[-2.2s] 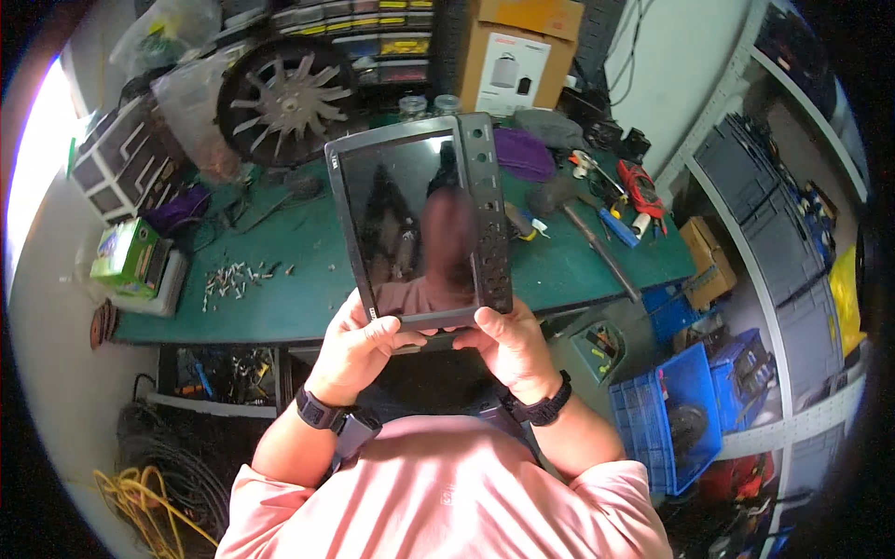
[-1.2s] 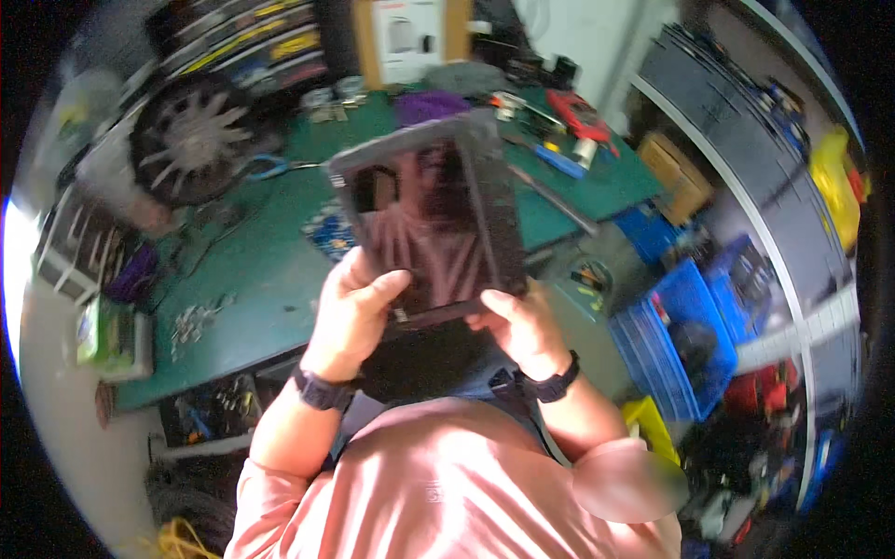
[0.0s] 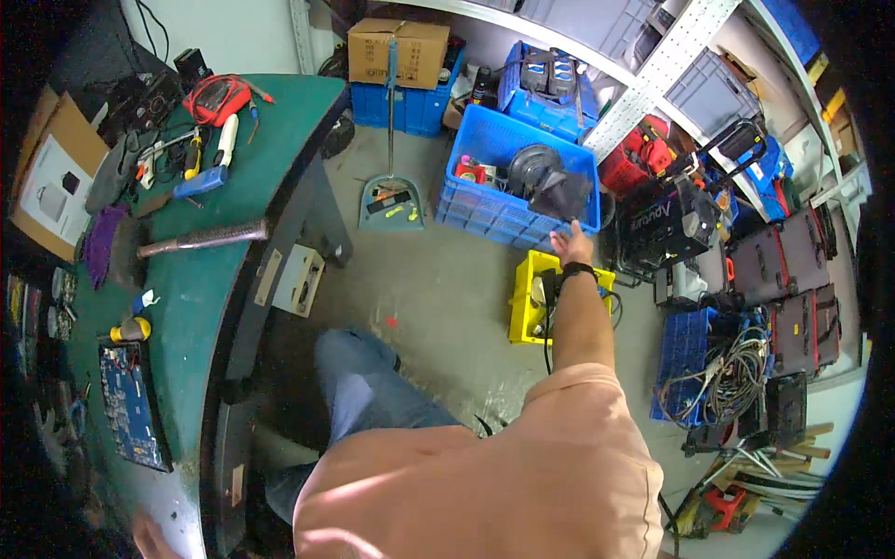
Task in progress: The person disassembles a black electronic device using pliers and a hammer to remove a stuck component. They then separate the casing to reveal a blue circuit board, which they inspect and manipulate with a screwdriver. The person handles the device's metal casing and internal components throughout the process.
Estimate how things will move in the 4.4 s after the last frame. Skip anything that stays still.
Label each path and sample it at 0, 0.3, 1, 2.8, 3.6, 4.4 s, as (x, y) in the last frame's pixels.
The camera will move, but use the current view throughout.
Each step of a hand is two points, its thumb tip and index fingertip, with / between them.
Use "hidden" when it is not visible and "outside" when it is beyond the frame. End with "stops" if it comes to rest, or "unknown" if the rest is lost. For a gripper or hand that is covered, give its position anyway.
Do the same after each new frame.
black display panel: (561, 196) (533, 178) hidden hidden hidden hidden
blue circuit board in black casing: (134, 404) (134, 404) (134, 404) (134, 404) (138, 395) (131, 454)
left hand: (146, 521)/(145, 519) (151, 525)/(145, 521) (215, 558)/(195, 554) (166, 469)/(153, 467) (147, 453)/(158, 447) (160, 528)/(148, 508)
right hand: (567, 223)/(560, 227) (482, 318)/(485, 313) (391, 268)/(387, 261) (547, 189)/(540, 196) (157, 370)/(148, 343) (128, 424)/(123, 405)

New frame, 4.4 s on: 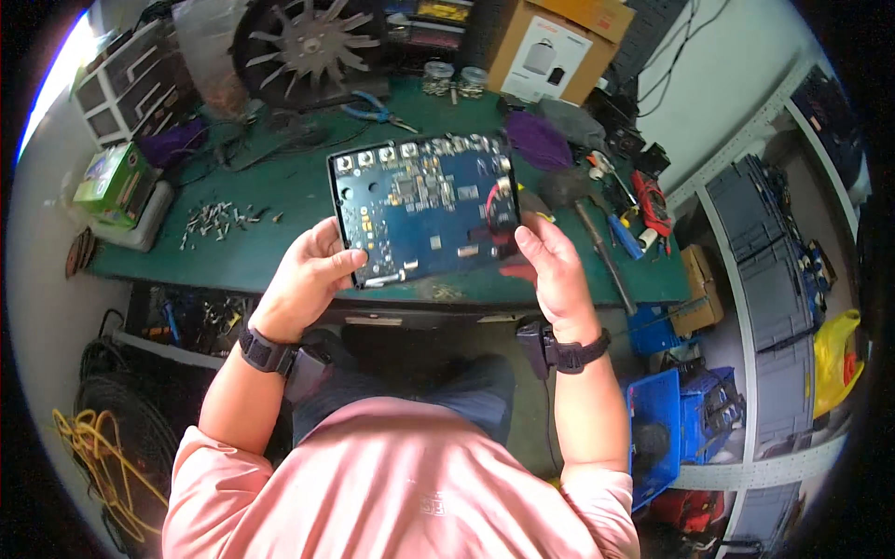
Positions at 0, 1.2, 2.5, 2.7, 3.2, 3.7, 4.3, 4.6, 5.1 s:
blue circuit board in black casing: (425, 208) (358, 246) (286, 257) (290, 261) (289, 260) (319, 240) (343, 213) (382, 237) (413, 245)
yellow and gray screwdriver: (537, 212) (537, 212) (537, 212) (537, 212) (537, 212) (537, 212) (537, 212) (537, 212) (528, 187)
left hand: (368, 248)/(372, 226) (287, 256)/(296, 240) (222, 286)/(231, 266) (226, 286)/(234, 266) (231, 288)/(236, 267) (269, 272)/(266, 250) (294, 254)/(292, 221) (340, 247)/(338, 234) (363, 248)/(368, 248)
right hand: (514, 232)/(508, 217) (426, 274)/(424, 271) (440, 176)/(435, 176) (427, 176)/(421, 176) (409, 184)/(408, 187) (585, 348)/(586, 344) (677, 456)/(675, 453) (655, 364)/(659, 357) (537, 211)/(546, 201)

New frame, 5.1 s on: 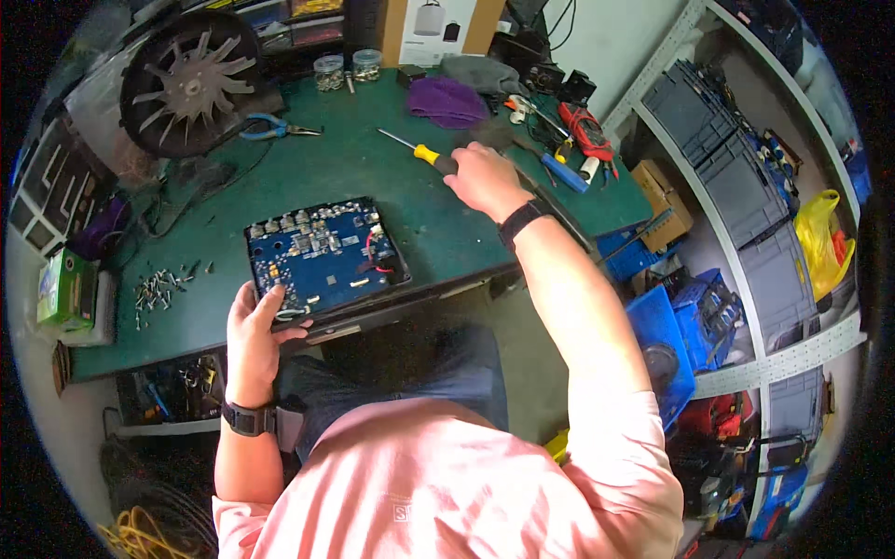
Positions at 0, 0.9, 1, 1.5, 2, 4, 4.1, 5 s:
yellow and gray screwdriver: (429, 157) (375, 186) (375, 186) (375, 186) (375, 186) (375, 181) (376, 180) (487, 265)
black rubber mallet: (540, 194) (540, 194) (540, 194) (513, 166) (511, 134) (496, 153) stops
right hand: (449, 178)/(456, 164) (466, 174)/(468, 178) (469, 176)/(472, 179) (520, 181)/(532, 178) (515, 137)/(525, 139) (386, 192)/(405, 194) (386, 193)/(406, 194) (540, 252)/(547, 216)

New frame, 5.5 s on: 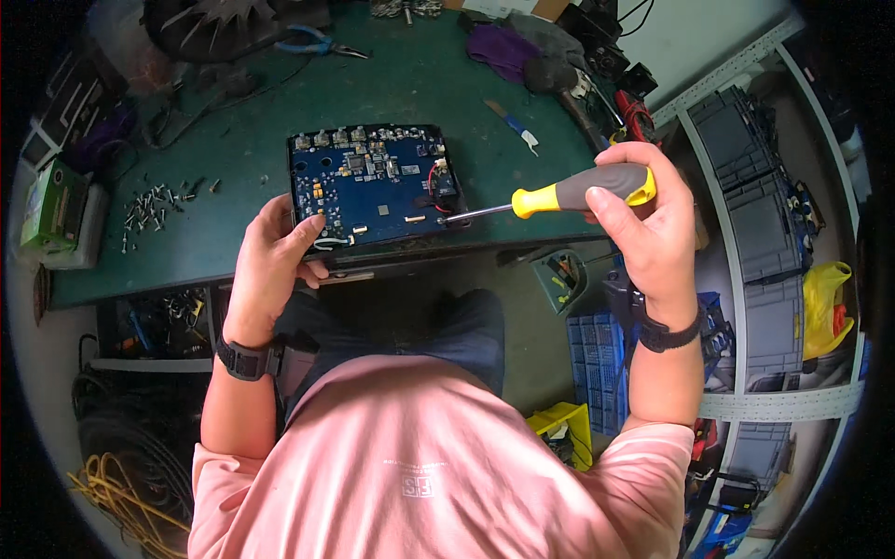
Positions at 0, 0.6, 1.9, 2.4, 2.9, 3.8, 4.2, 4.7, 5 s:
yellow and gray screwdriver: (548, 198) (536, 186) (488, 162) (490, 163) (483, 179) (515, 188) (514, 186) (487, 164) (486, 166)
right hand: (590, 192)/(600, 157) (571, 177)/(587, 144) (526, 142)/(553, 120) (547, 151)/(551, 115) (531, 164)/(557, 129) (574, 176)/(581, 144) (569, 172)/(578, 142) (527, 139)/(546, 111) (526, 125)/(555, 129)

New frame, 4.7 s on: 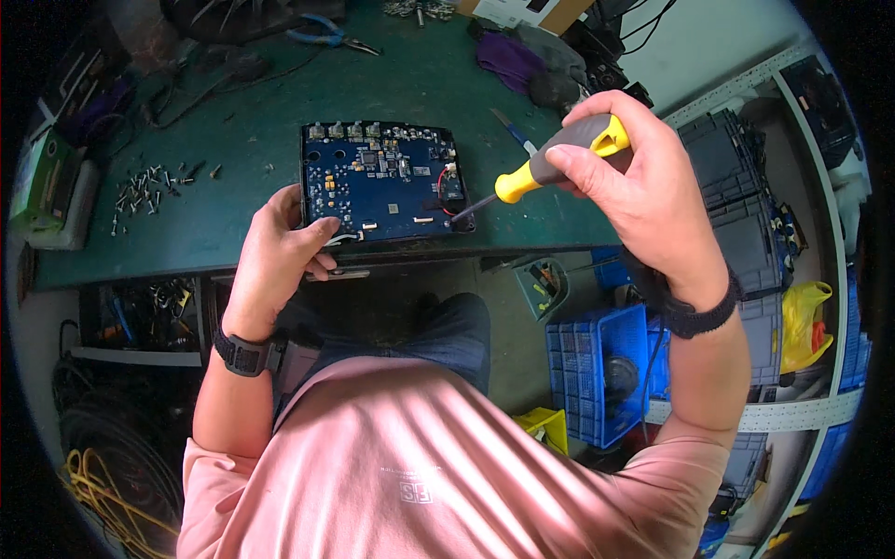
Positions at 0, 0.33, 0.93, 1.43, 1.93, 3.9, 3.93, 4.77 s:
yellow and gray screwdriver: (531, 175) (534, 176) (529, 203) (542, 187) (540, 183) (559, 200) stops
left hand: (333, 222)/(325, 199) (334, 220)/(327, 198) (334, 220)/(327, 203) (333, 220)/(328, 203) (334, 220)/(324, 196) (425, 266)/(441, 236) (425, 267)/(442, 236) (435, 268)/(450, 229)
right hand: (554, 153)/(570, 129) (555, 141)/(576, 146) (585, 221)/(573, 182) (593, 182)/(580, 168) (586, 184)/(578, 153) (584, 198)/(606, 164) (584, 199)/(604, 163) (580, 192)/(602, 160)

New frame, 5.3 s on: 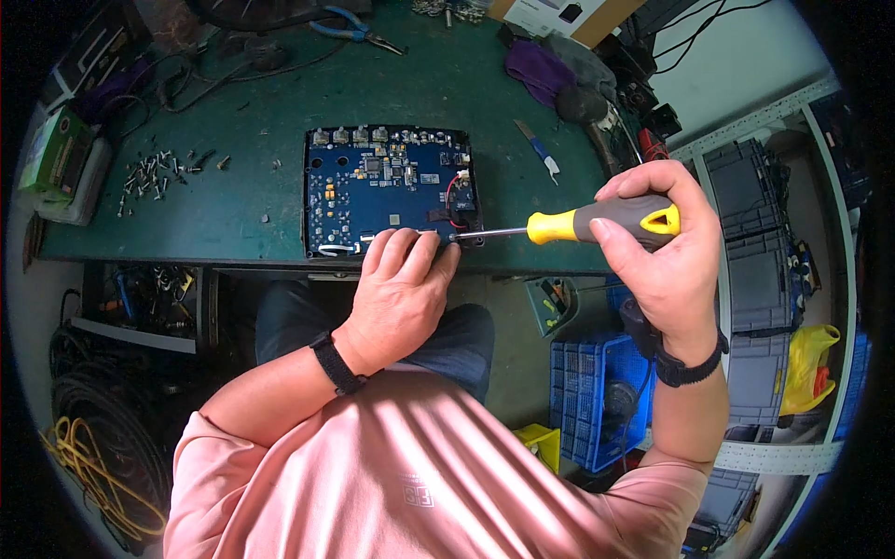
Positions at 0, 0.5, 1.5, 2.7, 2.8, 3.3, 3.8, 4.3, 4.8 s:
yellow and gray screwdriver: (566, 225) (564, 227) (539, 242) (515, 244) (520, 251) (529, 247) (521, 243) (582, 240) (575, 257)
left hand: (437, 282)/(453, 247) (437, 283)/(453, 248) (434, 288)/(452, 251) (436, 289)/(455, 253) (436, 291)/(454, 253) (435, 288)/(454, 252) (434, 290)/(454, 253) (427, 285)/(452, 253) (418, 285)/(442, 251)
right hand: (595, 224)/(623, 190) (592, 227)/(619, 190) (568, 260)/(595, 224) (550, 282)/(564, 225) (562, 299)/(564, 240) (566, 298)/(570, 237) (550, 282)/(571, 213) (618, 271)/(636, 228) (598, 291)/(618, 263)

